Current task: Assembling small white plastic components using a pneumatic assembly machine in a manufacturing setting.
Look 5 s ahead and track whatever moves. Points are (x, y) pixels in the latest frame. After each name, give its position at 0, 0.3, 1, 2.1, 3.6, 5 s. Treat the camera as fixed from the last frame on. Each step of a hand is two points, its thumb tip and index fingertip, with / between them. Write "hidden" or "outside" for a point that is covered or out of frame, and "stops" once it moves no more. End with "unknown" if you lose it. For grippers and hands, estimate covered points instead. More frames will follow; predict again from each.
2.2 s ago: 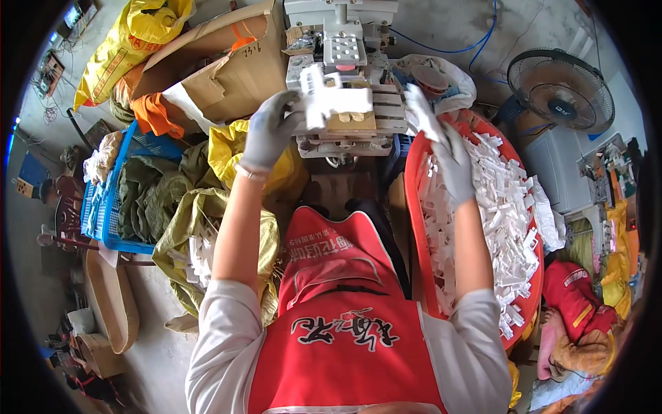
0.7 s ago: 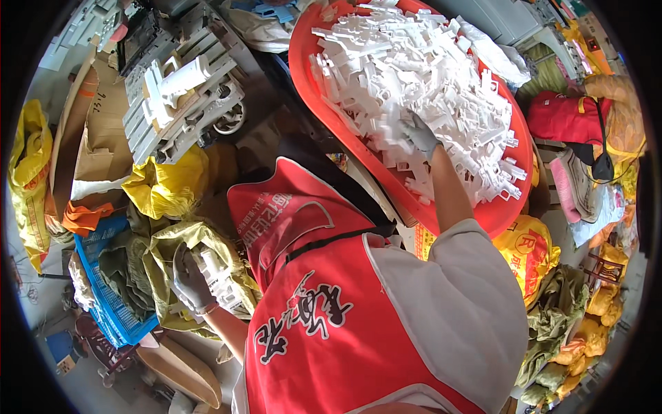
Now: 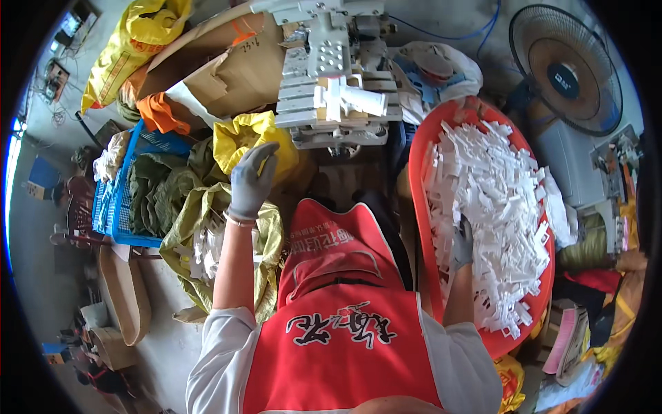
white plastic toy gun shell: (350, 99) (350, 99) (294, 96) hidden hidden hidden
white plastic toy gun shell: hidden hidden (368, 85) (348, 98) (348, 98) (244, 180)
left hand: (273, 158)/(274, 146) (303, 116)/(301, 93) (269, 121)/(264, 104) (239, 213)/(241, 203) (273, 180)/(274, 172) (230, 203)/(230, 196)
right hand: (453, 228)/(460, 216) (454, 232)/(463, 218) (394, 110)/(389, 86) (447, 235)/(440, 215) (458, 234)/(459, 224) (370, 103)/(370, 93)

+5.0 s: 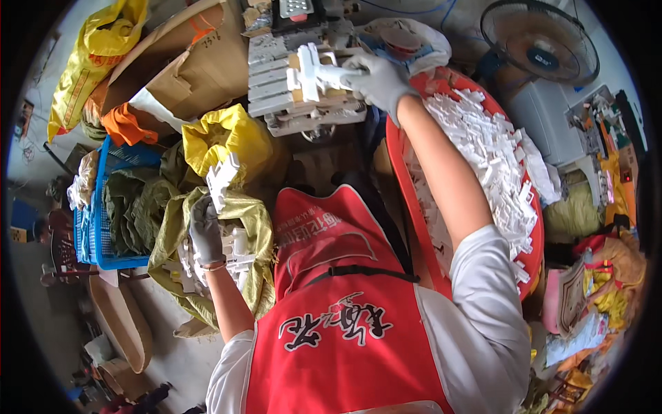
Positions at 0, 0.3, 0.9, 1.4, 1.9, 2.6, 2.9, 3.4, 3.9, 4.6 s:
white plastic toy gun shell: (221, 179) (199, 215) hidden hidden hidden hidden hidden hidden hidden hidden
white plastic toy gun shell: (319, 73) (322, 75) (322, 75) (322, 75) (322, 75) (263, 95) (210, 193) (188, 249) hidden hidden
white plastic toy gun shell: hidden hidden hidden (443, 190) (438, 168) (359, 66) (321, 71) (325, 75) stops
left hand: (211, 205)/(209, 198) (190, 247)/(186, 234) (209, 229)/(207, 220) (217, 231)/(215, 223) (253, 128)/(252, 114) (244, 128)/(233, 111) (206, 225)/(197, 215) (181, 268)/(170, 263) (193, 240)/(187, 233) (209, 224)/(206, 215)
right hand: (343, 80)/(342, 70) (422, 123)/(421, 110) (437, 218)/(446, 205) (448, 202)/(453, 190) (450, 191)/(454, 173) (397, 93)/(394, 74) (352, 83)/(343, 68) (414, 93)/(410, 91) (399, 66)/(402, 68) (432, 74)/(427, 69)

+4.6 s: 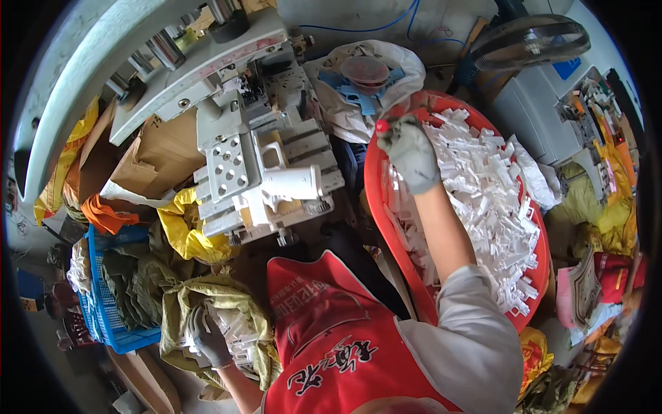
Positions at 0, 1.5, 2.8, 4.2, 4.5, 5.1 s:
white plastic toy gun shell: (277, 184) (277, 184) (277, 184) (182, 311) (182, 338) (187, 346)
white plastic toy gun shell: hidden hidden (441, 247) (265, 178) (270, 176) (270, 176)
left hand: (206, 317)/(201, 309) (210, 315)/(205, 306) (246, 200)/(226, 168) (188, 328)/(178, 321) (182, 357)/(173, 353) (186, 323)/(180, 316)
right hand: (408, 126)/(401, 122) (393, 333)/(394, 330) (447, 252)/(441, 241) (304, 182)/(280, 163) (417, 188)/(413, 168) (442, 250)/(443, 242)

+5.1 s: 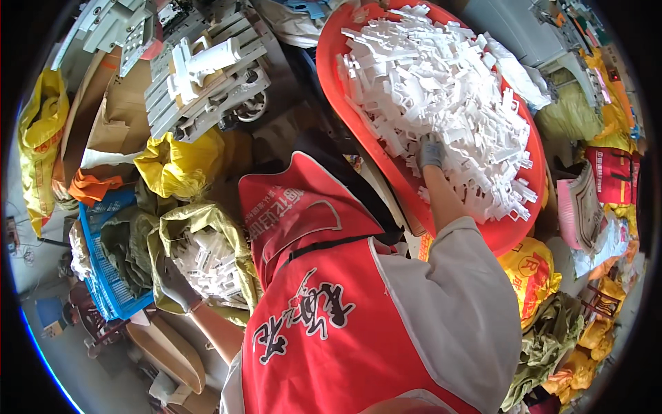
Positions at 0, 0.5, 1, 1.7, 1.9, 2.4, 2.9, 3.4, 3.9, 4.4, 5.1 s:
white plastic toy gun shell: (199, 64) (199, 64) (199, 64) (199, 64) (199, 64) (199, 64) (184, 71) (167, 214) (175, 286) hidden hidden
white plastic toy gun shell: hidden hidden hidden (400, 119) (388, 109) (387, 117) (298, 23) (179, 75) (189, 69) stops
left hand: (165, 261)/(160, 256) (175, 244)/(170, 236) (162, 216)/(155, 207) (166, 202)/(160, 192) (159, 179)/(153, 168) (175, 101)/(163, 78) (172, 107)/(157, 93) (180, 237)/(168, 233) (192, 290)/(185, 289) (183, 244)/(176, 238) (184, 226)/(178, 217)
right hand: (421, 144)/(421, 136) (442, 162)/(443, 152) (437, 172)/(432, 155) (427, 138)/(410, 131) (415, 130)/(393, 129) (408, 138)/(390, 130) (337, 57)/(332, 33) (234, 54)/(209, 49) (382, 98)/(374, 82) (422, 154)/(422, 146) (413, 148)/(411, 131)

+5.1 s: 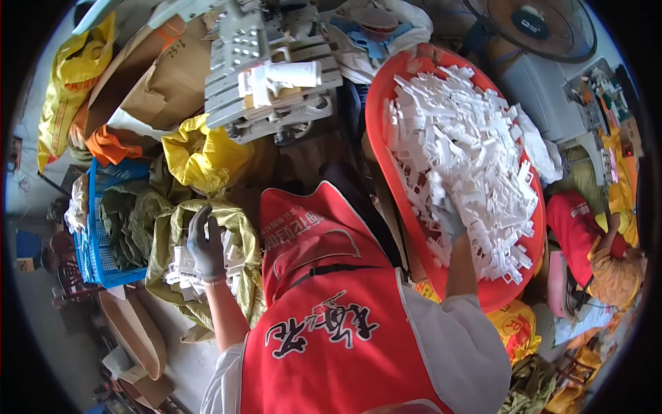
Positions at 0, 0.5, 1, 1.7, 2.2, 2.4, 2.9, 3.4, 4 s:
white plastic toy gun shell: (275, 78) (275, 78) (248, 84) (177, 265) hidden hidden hidden hidden hidden
white plastic toy gun shell: (437, 188) (434, 175) (386, 75) (290, 72) stops
clear plastic tub of cherries: (373, 23) (373, 23) (373, 23) (373, 23) (373, 23) (373, 23) (387, 25) (411, 29) (495, 260)
clear round plastic lid: (374, 19) (374, 19) (374, 19) (374, 19) (374, 19) (374, 19) (390, 20) (423, 28) (503, 261)
left hand: (211, 218)/(207, 207) (245, 103)/(239, 77) (228, 117)/(216, 100) (182, 290)/(174, 284) (183, 267)/(177, 259) (187, 281)/(184, 278) (186, 251)/(186, 245) (179, 219)/(182, 210) (202, 197)/(206, 189)
right hand: (434, 206)/(436, 190) (443, 192)/(437, 183) (404, 110)/(402, 84) (362, 99)/(358, 73) (400, 64)/(397, 63) (381, 41)/(382, 41) (388, 39)/(389, 42) (400, 45)/(397, 46) (478, 271)/(478, 273)

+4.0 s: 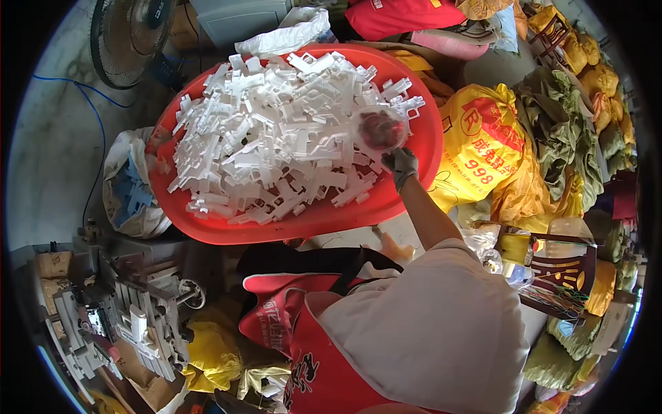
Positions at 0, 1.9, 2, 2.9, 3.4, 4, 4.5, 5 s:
clear plastic tub of cherries: (380, 130) (397, 127) stops
clear round plastic lid: (380, 127) (502, 208) (502, 240) (556, 269) hidden hidden hidden hidden
left hand: (237, 385)/(231, 380) (195, 357)/(189, 351) (190, 345)/(184, 337) (212, 330)/(209, 325) (236, 326)/(235, 323) (261, 339)/(257, 336) (274, 339)/(270, 336) (279, 340)/(276, 336)
right hand: (391, 147)/(393, 148) (517, 195)/(513, 189) (511, 225)/(510, 221) (529, 276)/(528, 275) (372, 266)/(376, 268) (401, 192)/(397, 191) (402, 132)/(404, 125) (410, 131)/(413, 120)

